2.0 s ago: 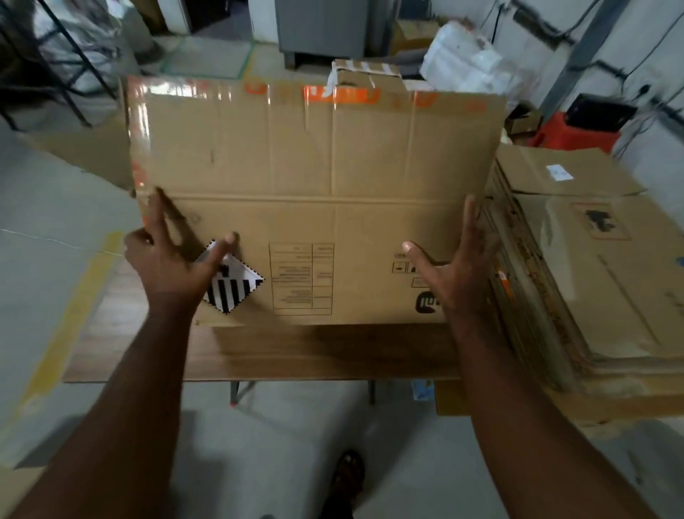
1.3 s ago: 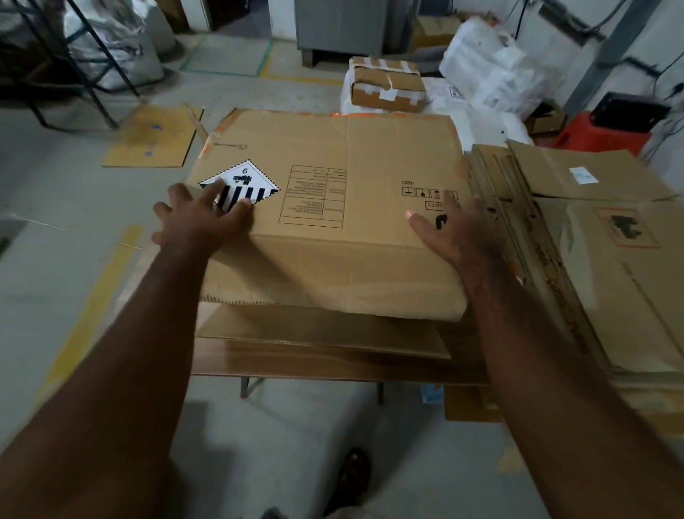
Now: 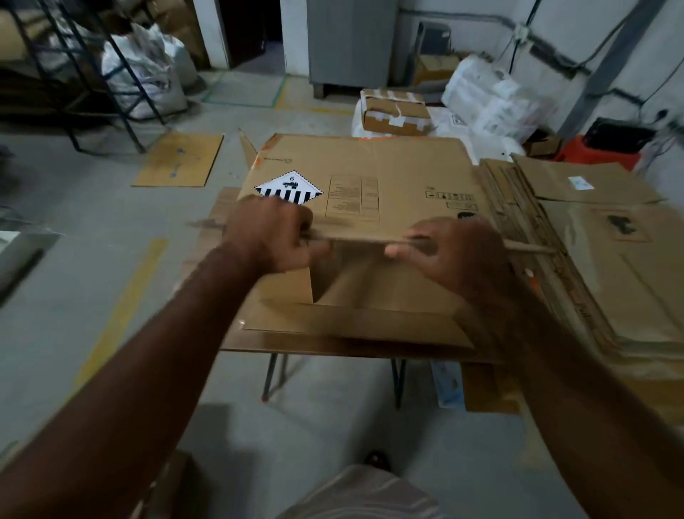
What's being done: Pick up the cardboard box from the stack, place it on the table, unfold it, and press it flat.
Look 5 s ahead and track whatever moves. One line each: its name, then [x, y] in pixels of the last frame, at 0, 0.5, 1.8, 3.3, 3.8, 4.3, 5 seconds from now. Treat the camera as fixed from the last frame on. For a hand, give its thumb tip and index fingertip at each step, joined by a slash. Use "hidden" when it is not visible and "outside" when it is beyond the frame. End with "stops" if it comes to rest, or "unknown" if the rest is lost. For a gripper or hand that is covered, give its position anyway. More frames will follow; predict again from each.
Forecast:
cardboard box with striped hazard label: [358, 235] [366, 218] [363, 225] [291, 240] [301, 277] [285, 270] [284, 238]
left hand: [330, 239]/[302, 230] [359, 235]/[361, 172] [353, 236]/[358, 188] unknown
right hand: [388, 244]/[408, 235] [388, 180]/[396, 156] [418, 227]/[420, 205] [270, 263]/[287, 228] [256, 315]/[276, 284] [244, 341]/[251, 319] [345, 286]/[366, 289]

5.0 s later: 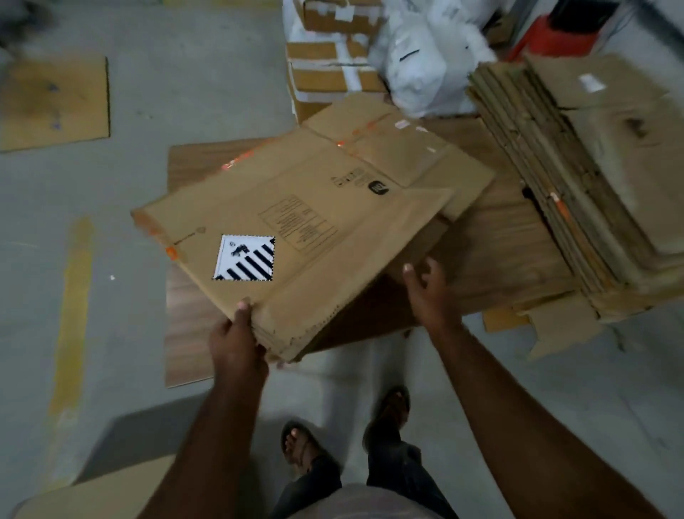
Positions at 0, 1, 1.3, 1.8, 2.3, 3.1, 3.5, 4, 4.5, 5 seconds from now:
cardboard box with striped hazard label: [315, 219] [494, 232] [488, 245] [488, 254] [637, 177] outside outside outside outside outside
left hand: [248, 306]/[254, 307] [368, 333]/[367, 329] [384, 330]/[367, 335] [382, 331]/[360, 337] [446, 308]/[422, 313] outside outside/[654, 263] [677, 261]/[644, 260] [683, 254]/[628, 268] outside
right hand: [407, 266]/[422, 260] [532, 288]/[538, 268] [518, 286]/[530, 269] [524, 295]/[530, 278] [627, 290]/[655, 269] outside outside outside outside outside

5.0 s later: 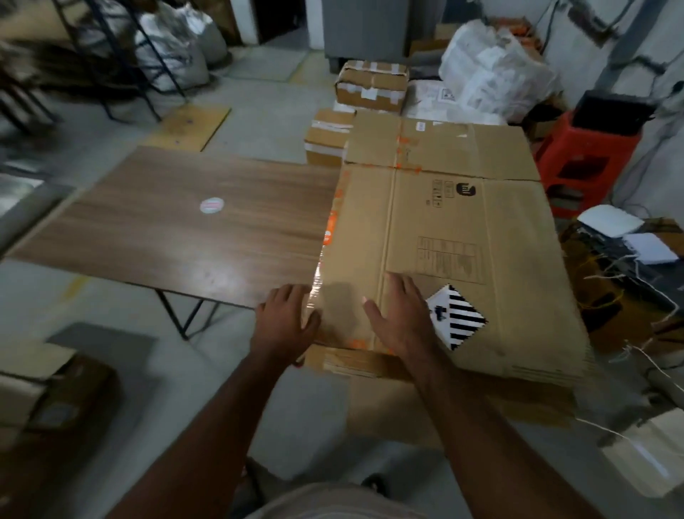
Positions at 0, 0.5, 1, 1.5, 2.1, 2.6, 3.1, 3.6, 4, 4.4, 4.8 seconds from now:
cardboard box with striped hazard label: [438, 246] [429, 233] stops
brown boAt cardboard box: hidden outside outside outside outside outside outside outside outside outside [111, 184]
left hand: [319, 313]/[308, 295] [26, 404]/[33, 390] outside outside outside outside outside outside outside outside [12, 214]/[15, 201]
right hand: [365, 296]/[386, 273] [48, 374]/[83, 335] outside outside outside outside outside outside outside outside [97, 224]/[159, 221]

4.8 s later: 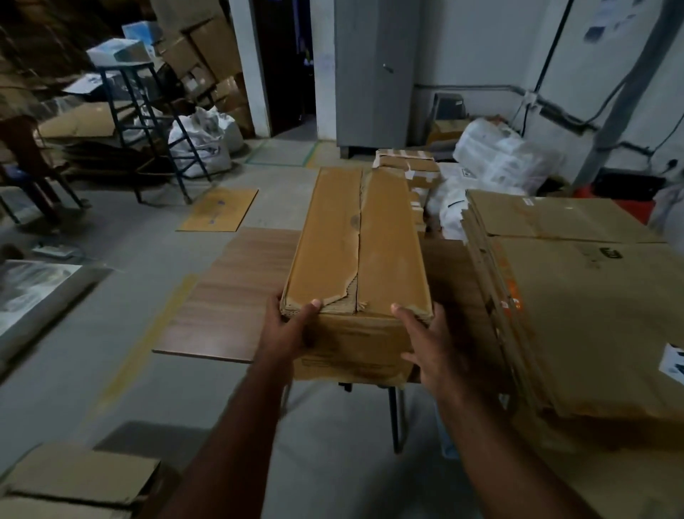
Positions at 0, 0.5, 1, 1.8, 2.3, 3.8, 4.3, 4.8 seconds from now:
brown boAt cardboard box: [358, 265] [351, 253] [363, 248] [348, 252] [363, 248] [342, 243] [346, 258] [345, 260]
left hand: [318, 301]/[295, 287] [315, 283]/[303, 273] [294, 314]/[298, 298] [316, 315]/[303, 300] [293, 304]/[321, 316] [331, 191]/[316, 205] [339, 236]/[341, 214] [296, 249]/[270, 221]
right hand: [393, 305]/[422, 298] [380, 283]/[403, 288] [309, 276]/[349, 248] [369, 296]/[384, 295] [326, 271]/[348, 233] [348, 233]/[382, 243] [313, 260]/[328, 273] [317, 253]/[336, 249]

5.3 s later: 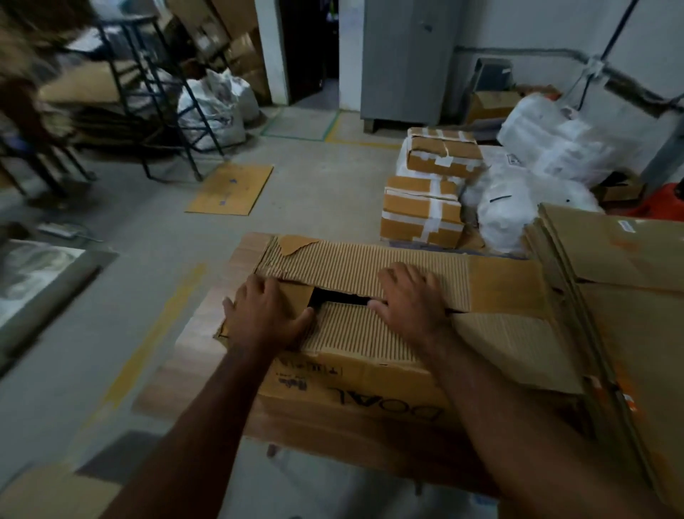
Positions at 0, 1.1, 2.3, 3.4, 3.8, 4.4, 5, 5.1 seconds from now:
brown boAt cardboard box: [395, 326] [402, 324] [354, 324] [384, 337] [404, 333] [392, 318] [387, 317] [382, 323]
left hand: [316, 310]/[276, 285] [251, 281]/[247, 292] [251, 364]/[256, 309] [407, 377]/[376, 296] [405, 373]/[373, 296] [380, 385]/[377, 310] [347, 378]/[336, 343] [331, 385]/[320, 352]
right hand: [372, 307]/[386, 282] [364, 301]/[375, 286] [307, 357]/[337, 349] [480, 347]/[520, 311] [380, 310]/[395, 258] [406, 262]/[407, 241] [416, 386]/[432, 364] [411, 389]/[427, 367]

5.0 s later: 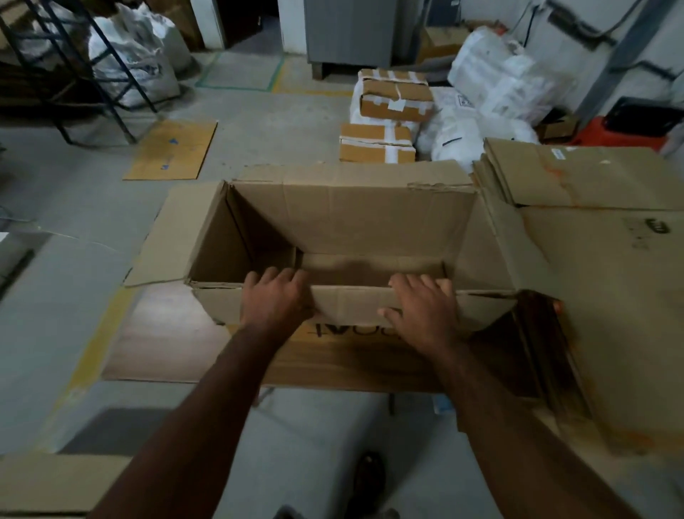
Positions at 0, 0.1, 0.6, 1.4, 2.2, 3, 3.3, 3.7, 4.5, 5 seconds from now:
brown boAt cardboard box: [347, 251] [343, 258] [333, 326] [344, 234] [340, 249] [335, 257] [339, 246] [330, 249] [336, 242] [345, 247]
left hand: [315, 312]/[301, 282] [301, 321]/[287, 292] [285, 269]/[272, 208] [292, 242]/[276, 207] [322, 331]/[323, 254] [292, 248]/[301, 194] [329, 257]/[326, 211] [313, 251]/[313, 211] [230, 283]/[221, 230] [175, 265]/[179, 237]
right hand: [379, 310]/[392, 290] [374, 313]/[387, 292] [383, 262]/[397, 219] [399, 241]/[414, 216] [352, 329]/[365, 258] [414, 209]/[412, 189] [373, 243]/[397, 205] [406, 263]/[407, 213] [298, 255]/[299, 194] [313, 248]/[302, 203]

